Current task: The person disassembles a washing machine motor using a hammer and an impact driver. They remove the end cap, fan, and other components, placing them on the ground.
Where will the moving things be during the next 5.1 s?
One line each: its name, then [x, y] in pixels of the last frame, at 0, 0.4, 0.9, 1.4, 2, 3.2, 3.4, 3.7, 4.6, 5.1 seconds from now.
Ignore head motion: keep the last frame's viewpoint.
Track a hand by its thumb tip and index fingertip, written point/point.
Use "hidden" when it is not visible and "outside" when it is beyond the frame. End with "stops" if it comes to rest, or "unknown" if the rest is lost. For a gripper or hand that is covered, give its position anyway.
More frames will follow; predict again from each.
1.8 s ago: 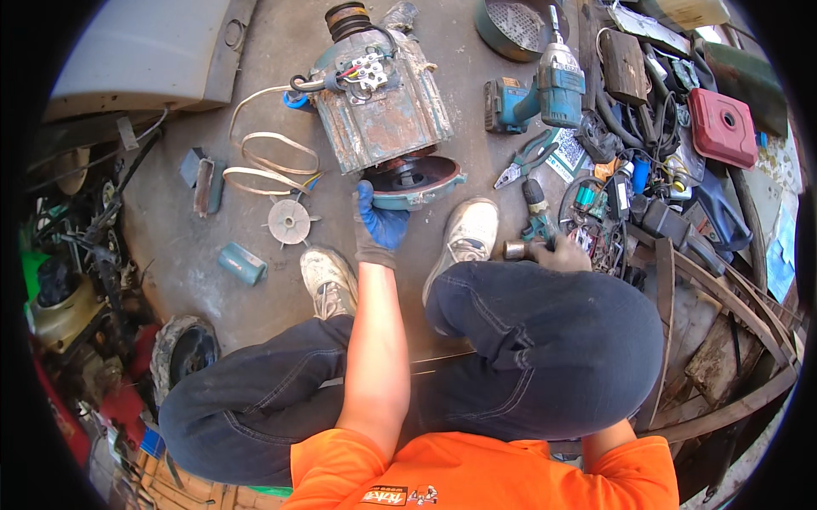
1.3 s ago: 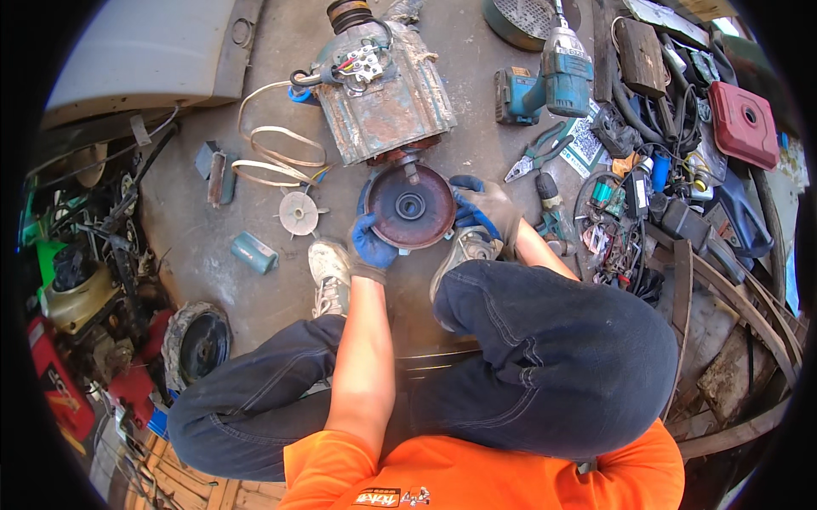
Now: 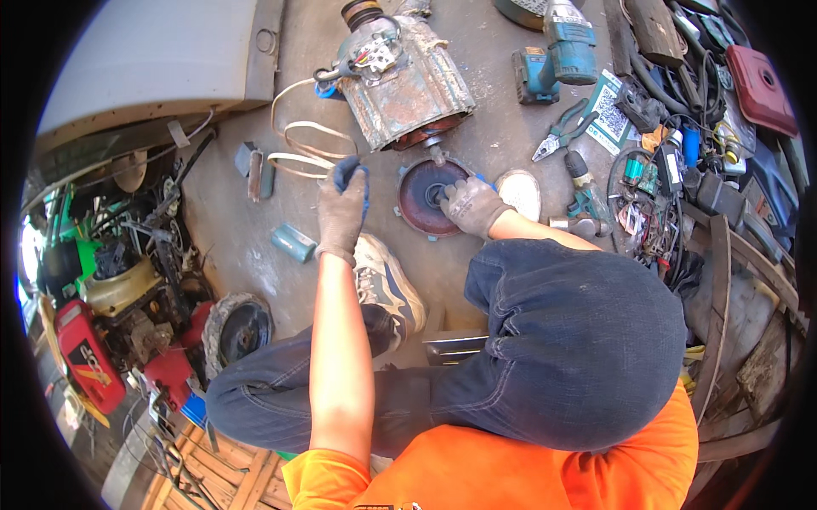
grey-green electric motor with pulley: [402, 83] [408, 73] [410, 66] [396, 50] [397, 55] [399, 51] [404, 51] [407, 64] [393, 74] [390, 69]
left hand: [362, 173]/[356, 162] [442, 152]/[431, 82] [431, 126]/[415, 72] [399, 41]/[388, 19] [403, 43]/[390, 18] [407, 68]/[394, 33] [429, 90]/[411, 50] [452, 120]/[437, 77] [377, 13]/[377, 19] [313, 78]/[316, 80]
right hand: [452, 209]/[449, 203] [459, 132]/[472, 120] [440, 111]/[456, 86] [426, 41]/[431, 65] [447, 47]/[438, 59] [449, 64]/[444, 67] [459, 80]/[454, 73] [478, 104]/[473, 89] [394, 108]/[442, 47] [418, 82]/[380, 24]

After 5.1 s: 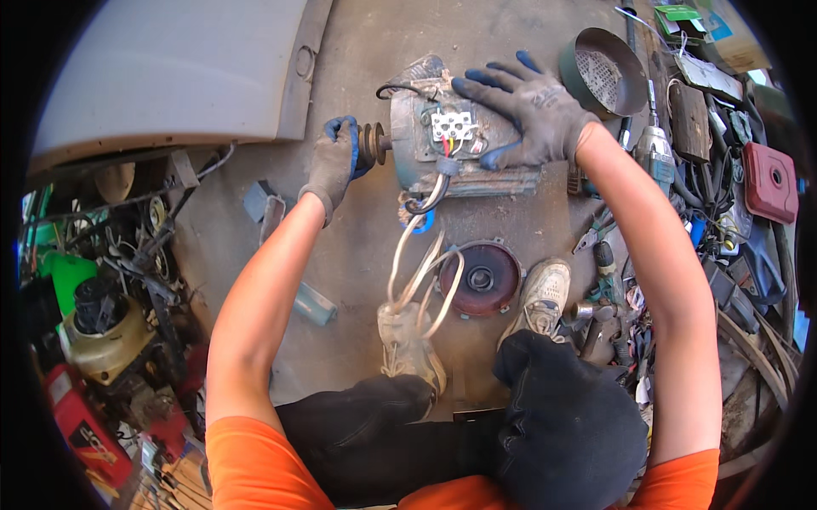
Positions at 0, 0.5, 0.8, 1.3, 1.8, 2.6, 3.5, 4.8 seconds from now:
grey-green electric motor with pulley: [460, 138] [469, 153] stops
round rusty motor end cap: [480, 278] [480, 278] [480, 278] [474, 287] [489, 310] [489, 310] [489, 310] [477, 283]
coiled white power cable: [421, 274] [421, 274] [406, 269] [437, 343] [511, 276] [525, 150] [540, 172] [540, 172]
left hand: [349, 118]/[348, 117] [420, 332]/[394, 264] [402, 312]/[396, 295] [388, 318]/[405, 313] [462, 294]/[473, 293] [523, 264]/[510, 251] [356, 278]/[337, 260] [431, 314]/[408, 300]
right hand: [489, 160]/[459, 79] [516, 193]/[529, 145] [497, 266]/[499, 237] [477, 294]/[474, 273] [581, 296]/[557, 287] [489, 86]/[482, 67] [596, 281]/[590, 260] [502, 242]/[509, 233]

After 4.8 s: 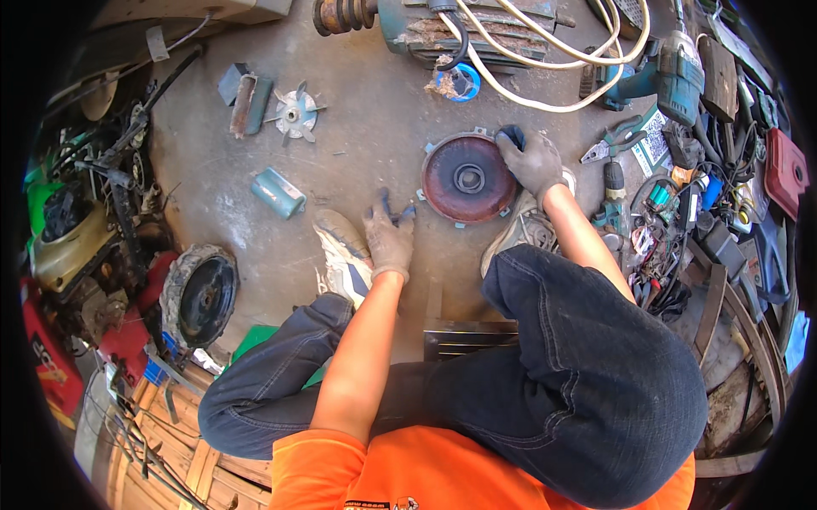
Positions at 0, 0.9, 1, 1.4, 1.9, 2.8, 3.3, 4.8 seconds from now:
grey-green electric motor with pulley: [466, 25] [466, 25] [466, 25] [466, 25] [466, 25] outside stops
round rusty motor end cap: [468, 178] [469, 178] [469, 177] [466, 179] [529, 121] stops
teal cordless impact driver: [666, 79] [666, 79] [666, 79] [666, 79] [666, 79] [666, 79] [666, 79] [458, 120]
left hand: [413, 213]/[388, 195] [379, 192]/[373, 192] [350, 172]/[346, 173] [318, 155]/[305, 152] [342, 43]/outside [447, 77]/[432, 61] [495, 39]/[469, 31] [427, 33]/[424, 53]
right hand: [502, 138]/[511, 134] [504, 137]/[510, 133] [500, 141]/[507, 134] [500, 157]/[506, 145] [573, 125]/[584, 123] outside [626, 92]/[633, 91] [435, 113]/[413, 116]

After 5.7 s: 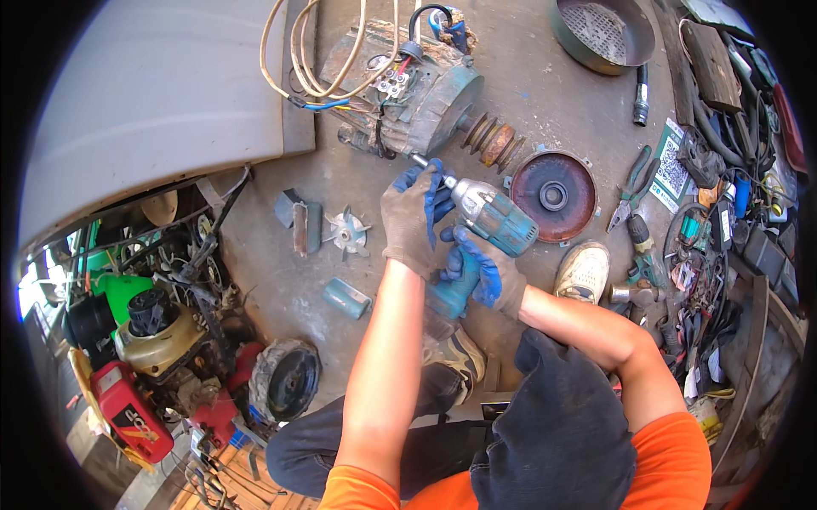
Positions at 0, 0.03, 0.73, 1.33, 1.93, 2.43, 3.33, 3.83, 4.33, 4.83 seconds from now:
teal cordless impact driver: [483, 229] [483, 229] [538, 220] [540, 208] [538, 207] [525, 159] [535, 162] [560, 179] [608, 208] [587, 221]
left hand: [426, 163]/[435, 165] [424, 163]/[433, 163] [443, 95]/[464, 94] [458, 102]/[480, 94] [436, 73]/[454, 61] [442, 32]/[453, 40] [453, 91]/[460, 69] [459, 113]/[467, 101] [394, 262]/[399, 258] [449, 210]/[424, 172]
right hand: [459, 232]/[447, 237] [460, 232]/[447, 237] [502, 235]/[494, 210] [512, 223]/[509, 193] [513, 222]/[503, 196] [512, 151]/[480, 158] [520, 152]/[489, 163] [551, 192]/[518, 207] [607, 206]/[570, 207] [581, 214]/[557, 210]

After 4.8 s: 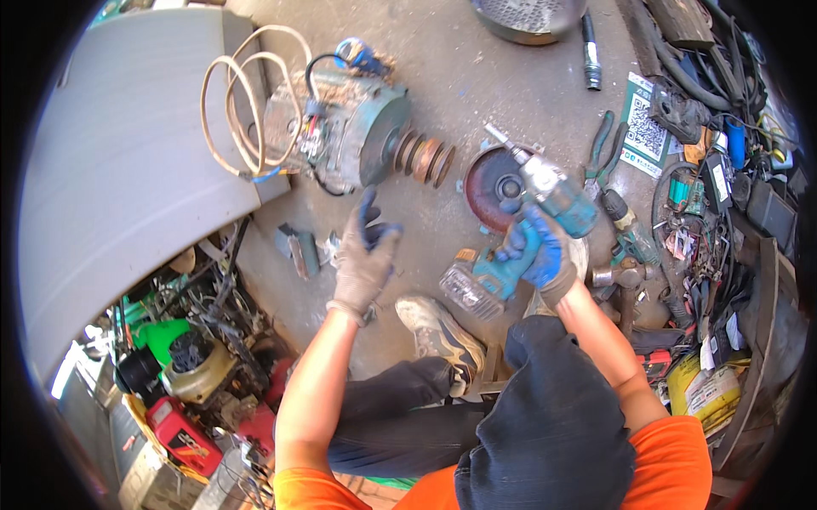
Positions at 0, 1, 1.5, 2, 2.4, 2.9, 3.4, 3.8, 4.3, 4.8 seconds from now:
grey-green electric motor with pulley: [342, 127] [355, 135] [326, 188] [307, 223] [295, 229] [311, 189] [317, 189] [313, 198] [319, 185] [320, 180]
teal cordless impact driver: [543, 210] [549, 170] hidden outside outside outside outside outside outside outside
left hand: [399, 230]/[373, 198] [425, 151]/[420, 148] [298, 175]/[314, 156] [251, 218]/[275, 193] [243, 229]/[271, 212] [243, 195]/[273, 170] [253, 192]/[278, 177] [250, 211]/[272, 191] [260, 198]/[281, 179] [261, 194]/[283, 176]
right hand: [532, 206]/[507, 206] [519, 167]/[500, 168] unknown

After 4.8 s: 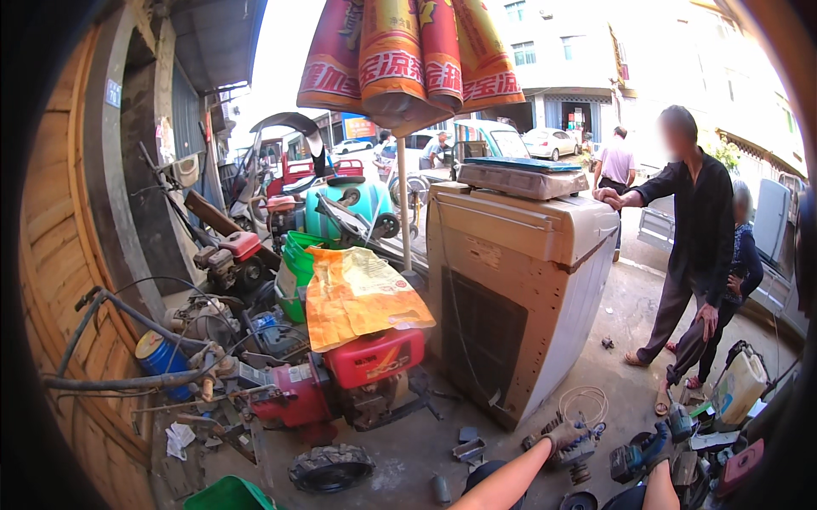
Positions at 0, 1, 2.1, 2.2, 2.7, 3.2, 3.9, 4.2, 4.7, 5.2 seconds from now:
grey-green electric motor with pulley: [573, 446] [561, 445] [589, 425] stops
teal cordless impact driver: [669, 430] [647, 428] [654, 422] [662, 416] [703, 392] [730, 383] [750, 352] [752, 336] [753, 335] [763, 318]
left hand: [588, 431]/[585, 434] [586, 440]/[583, 441] [629, 341]/[647, 358] [630, 344]/[648, 357] [636, 335]/[654, 347] [660, 371]/[661, 380] [695, 332]/[694, 338] [700, 304]/[701, 312] [712, 283]/[714, 289] [708, 284]/[708, 289]
right hand: [660, 422]/[658, 429] [640, 418]/[637, 422] [639, 408]/[634, 394] [645, 398]/[639, 385] [682, 376]/[669, 362] [708, 370]/[693, 354] [737, 351]/[720, 328] [739, 339]/[722, 312] [748, 348]/[740, 324] [758, 331]/[749, 301]

